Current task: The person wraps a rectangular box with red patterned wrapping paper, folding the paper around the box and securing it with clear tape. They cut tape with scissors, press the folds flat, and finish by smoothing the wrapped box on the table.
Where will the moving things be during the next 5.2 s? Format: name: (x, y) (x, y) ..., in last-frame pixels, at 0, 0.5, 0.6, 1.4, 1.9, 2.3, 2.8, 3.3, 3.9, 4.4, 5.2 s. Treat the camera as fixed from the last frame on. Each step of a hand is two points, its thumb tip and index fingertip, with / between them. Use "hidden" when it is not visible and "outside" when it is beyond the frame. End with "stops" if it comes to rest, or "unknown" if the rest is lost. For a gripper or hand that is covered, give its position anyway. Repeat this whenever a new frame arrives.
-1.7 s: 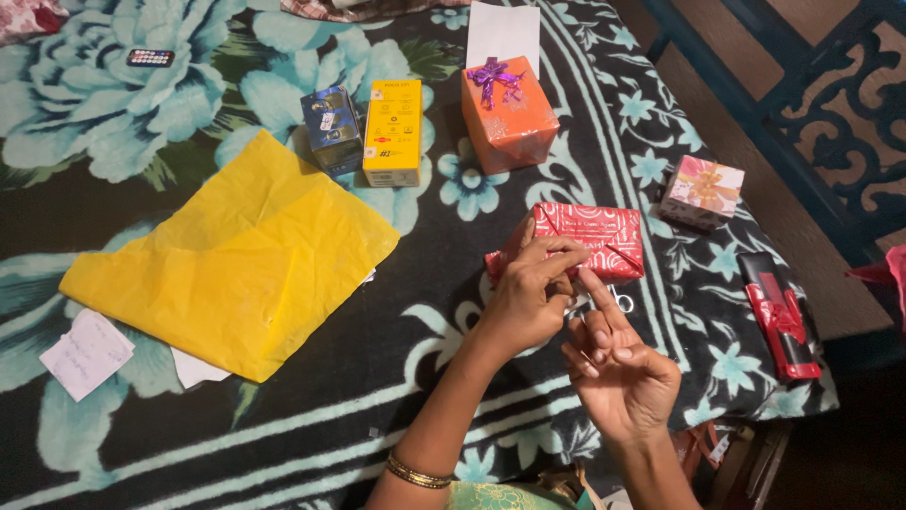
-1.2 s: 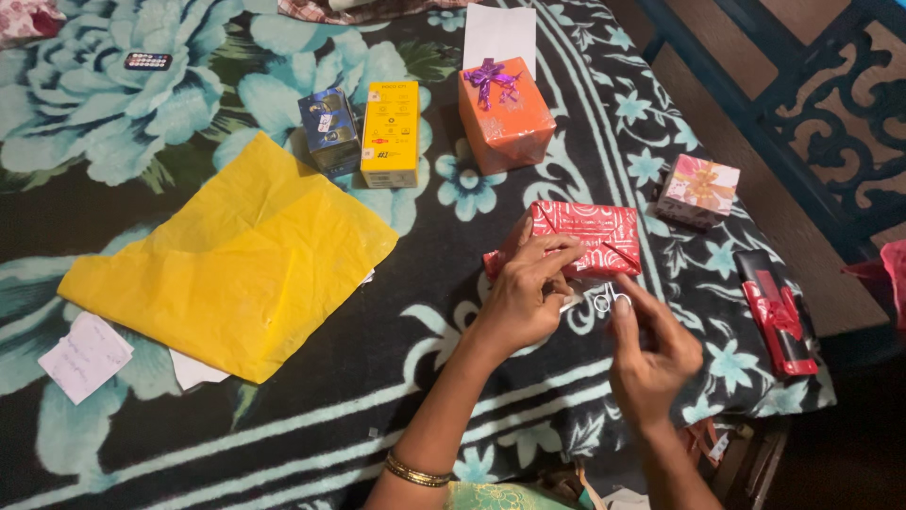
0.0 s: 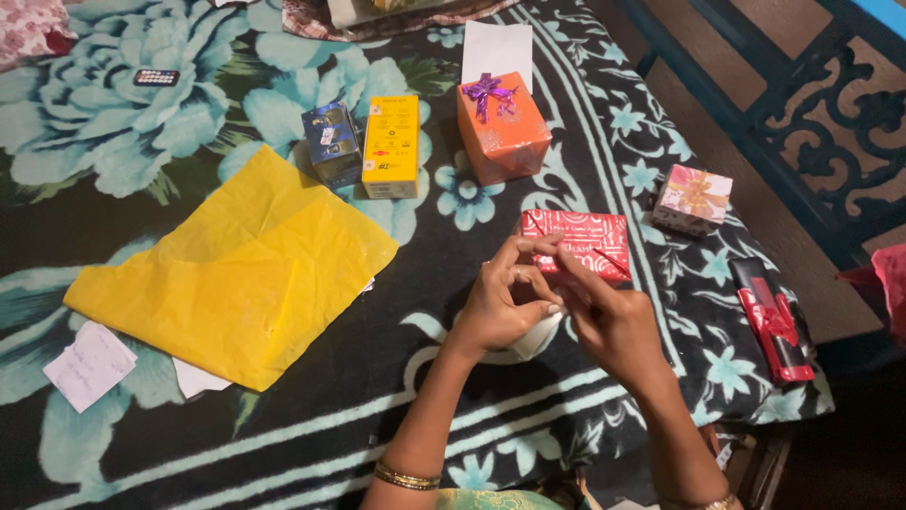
box wrapped in red patterned paper: (575, 249) (573, 248) (573, 250) (576, 254) (570, 248) (564, 246) (570, 251) (567, 251) (562, 252) (561, 245) (537, 243)
roll of clear tape: (538, 333) (543, 334) (544, 336) (574, 330) (643, 316) (660, 288) stops
left hand: (557, 311)/(553, 256) (559, 312)/(554, 255) (558, 312)/(558, 266) (570, 297)/(561, 222) (562, 296)/(537, 216) (557, 287)/(505, 199) (579, 302)/(511, 198) (569, 286)/(515, 204) (557, 293)/(500, 208) (548, 282)/(502, 209) (521, 257)/(476, 212)
right hand: (569, 293)/(568, 245) (571, 328)/(573, 295) (566, 323)/(563, 289) (600, 305)/(599, 285) (667, 301)/(661, 275) (686, 271)/(678, 259) (635, 248)/(628, 229) (625, 251)/(613, 233) (611, 282)/(640, 235) (562, 275)/(573, 274) (680, 299)/(661, 330)

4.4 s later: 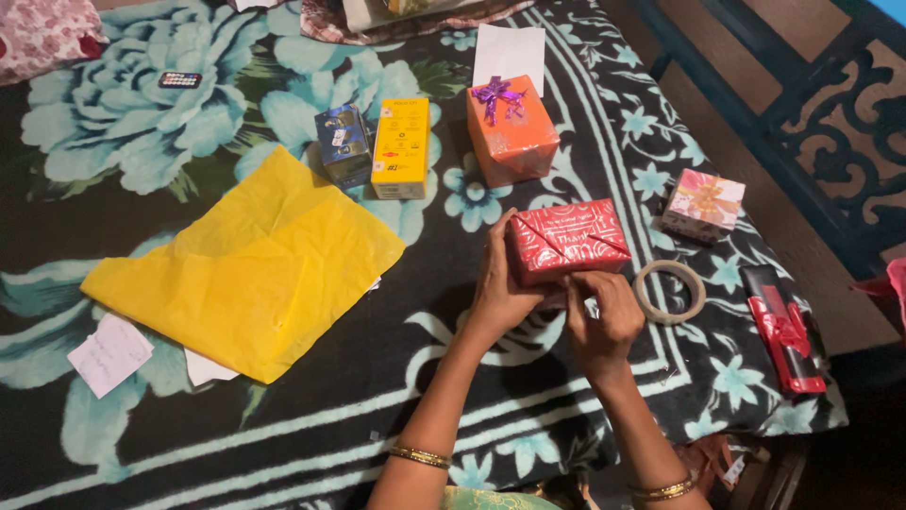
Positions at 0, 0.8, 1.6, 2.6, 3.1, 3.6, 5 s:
box wrapped in red patterned paper: (568, 245) (543, 243) (556, 244) (542, 264) (552, 265) (559, 268) (552, 257)
left hand: (555, 282)/(509, 209) (526, 257)/(482, 212) (488, 247)/(474, 226) (521, 268)/(496, 238) (546, 274)/(514, 232) (556, 282)/(521, 229) (536, 270)/(504, 229)
right hand: (567, 275)/(577, 274) (689, 302)/(670, 333) (711, 292)/(701, 268) (530, 331)/(550, 294) (587, 243)/(593, 244) (593, 228)/(595, 207) (582, 320)/(570, 303)

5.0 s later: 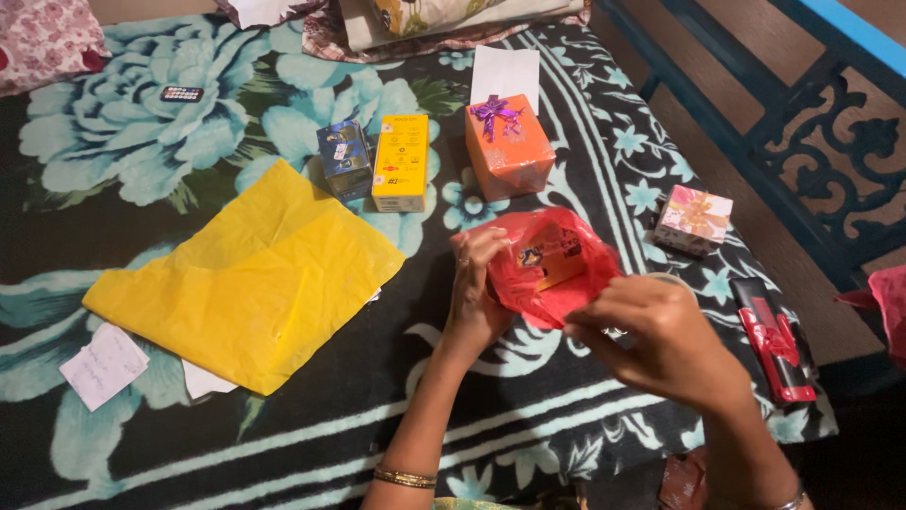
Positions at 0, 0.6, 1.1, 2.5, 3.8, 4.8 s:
box wrapped in red patterned paper: (548, 269) (559, 284) (561, 281) (560, 256) (539, 262) (547, 252)
left hand: (532, 282)/(502, 241) (546, 293)/(514, 246) (545, 289)/(516, 242) (556, 283)/(478, 214) (491, 229)/(485, 208) (550, 292)/(537, 247)
right hand: (578, 330)/(567, 314) (589, 233)/(590, 234) (610, 234)/(605, 225) (585, 279)/(582, 260) (562, 273)/(561, 258) (565, 270)/(565, 256)

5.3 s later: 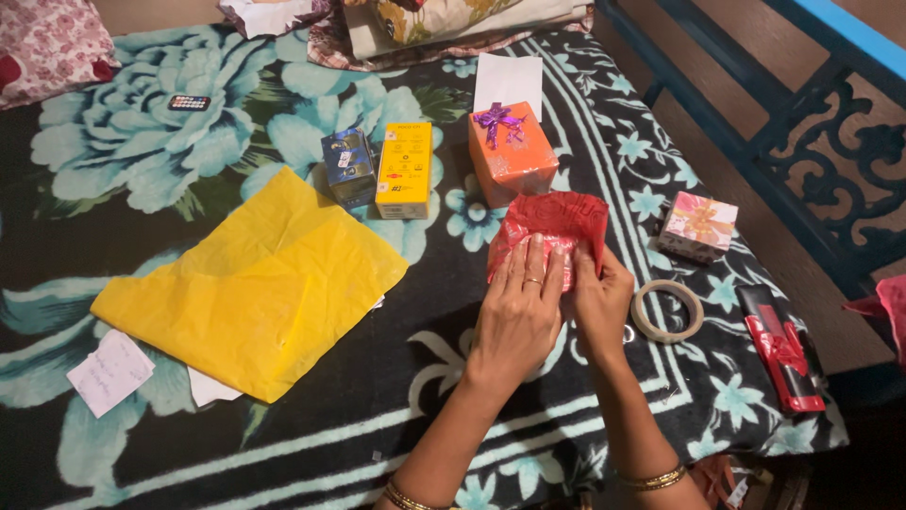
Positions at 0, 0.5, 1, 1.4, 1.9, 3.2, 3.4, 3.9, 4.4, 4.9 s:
box wrapped in red patterned paper: (549, 251) (550, 253) (549, 251) (542, 269) (539, 271) (545, 245) (544, 245) (540, 240) (543, 243) (520, 239)
left hand: (552, 300)/(554, 248) (554, 305)/(573, 252) (550, 313)/(548, 252) (500, 253)/(478, 231) (494, 201)/(481, 186) (547, 284)/(536, 247) (547, 284)/(536, 246) (548, 284)/(536, 245) (549, 286)/(539, 247) (529, 196)/(521, 201)
right hand: (581, 248)/(568, 242) (675, 205)/(664, 185) (572, 258)/(566, 246) (566, 259)/(563, 247) (563, 260)/(564, 246) (691, 265)/(631, 295) (614, 275)/(612, 271) (668, 268)/(661, 271) (721, 292)/(719, 283) (608, 300)/(616, 254)

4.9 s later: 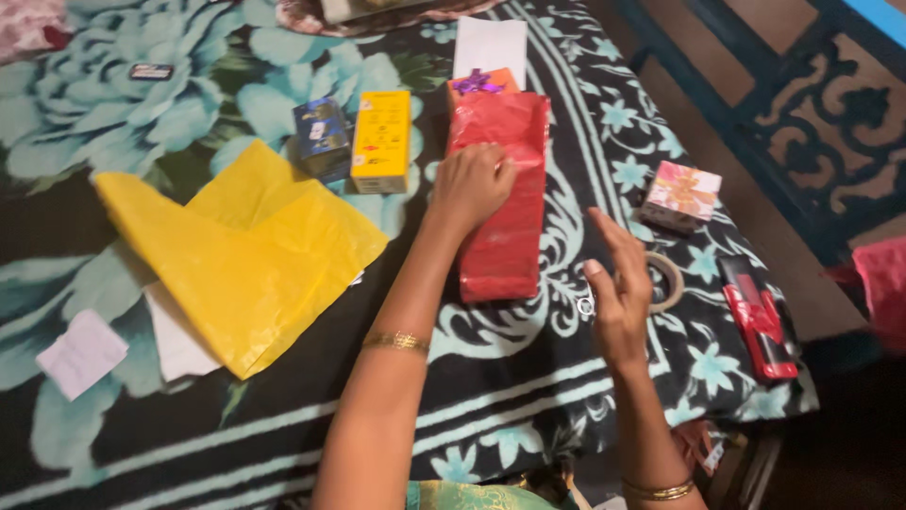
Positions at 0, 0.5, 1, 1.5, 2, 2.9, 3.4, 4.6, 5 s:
box wrapped in red patterned paper: (501, 205) (504, 276) (497, 296) (493, 288) (511, 241) (532, 240) (533, 242) (524, 223) (531, 217)
left hand: (509, 160)/(501, 165) (519, 203)/(496, 212) (510, 212)/(498, 213) (484, 174)/(480, 176) (480, 203)/(481, 190) (497, 232)/(469, 185) (474, 190)/(466, 149) (533, 270)/(514, 212) (535, 268)/(528, 222)
right hand: (589, 265)/(598, 217) (476, 310)/(444, 248) (369, 418)/(311, 389) (515, 246)/(533, 216) (560, 220)/(552, 211) (543, 233)/(556, 200) (541, 237)/(560, 205) (540, 231)/(554, 205) (548, 231)/(559, 208)

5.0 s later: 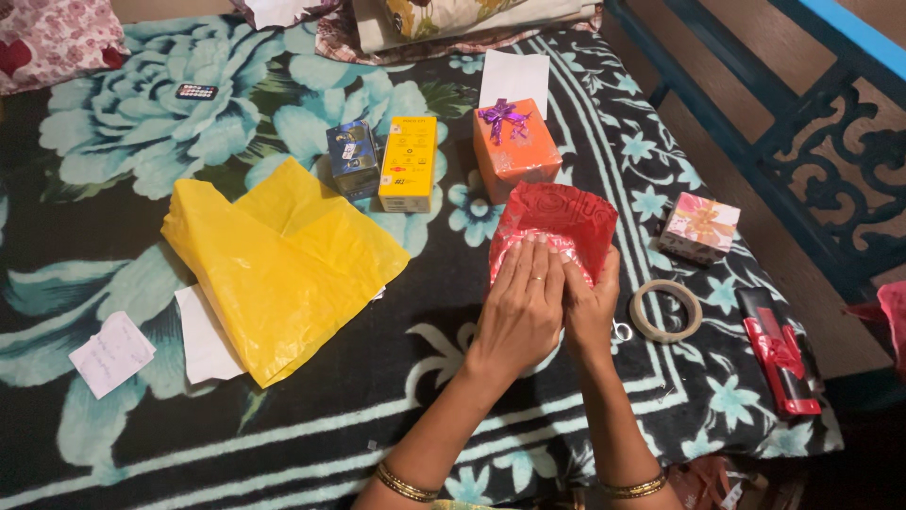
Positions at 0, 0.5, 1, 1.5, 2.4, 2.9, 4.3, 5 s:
box wrapped in red patterned paper: (553, 244) (531, 240) (540, 231) (536, 251) (548, 251) (547, 257) (538, 248) (546, 246)
roll of clear tape: (665, 310) (665, 310) (669, 305) (666, 314) (623, 252) (605, 258) (591, 284) (598, 282)
small silver scissors: (620, 330) (620, 330) (620, 330) (620, 330) (620, 330) (620, 330) hidden (630, 291)
left hand: (556, 292)/(551, 248) (549, 290)/(538, 240) (560, 267)/(553, 231) (555, 249)/(553, 229) (565, 249)/(562, 236) (593, 258)/(577, 215) (571, 266)/(567, 250) (582, 268)/(577, 252)
right hand: (569, 258)/(581, 237) (617, 273)/(634, 248) (642, 326)/(654, 319) (639, 330)/(645, 323) (606, 289)/(616, 275) (591, 301)/(601, 285) (633, 333)/(633, 317) (637, 323)/(643, 286)

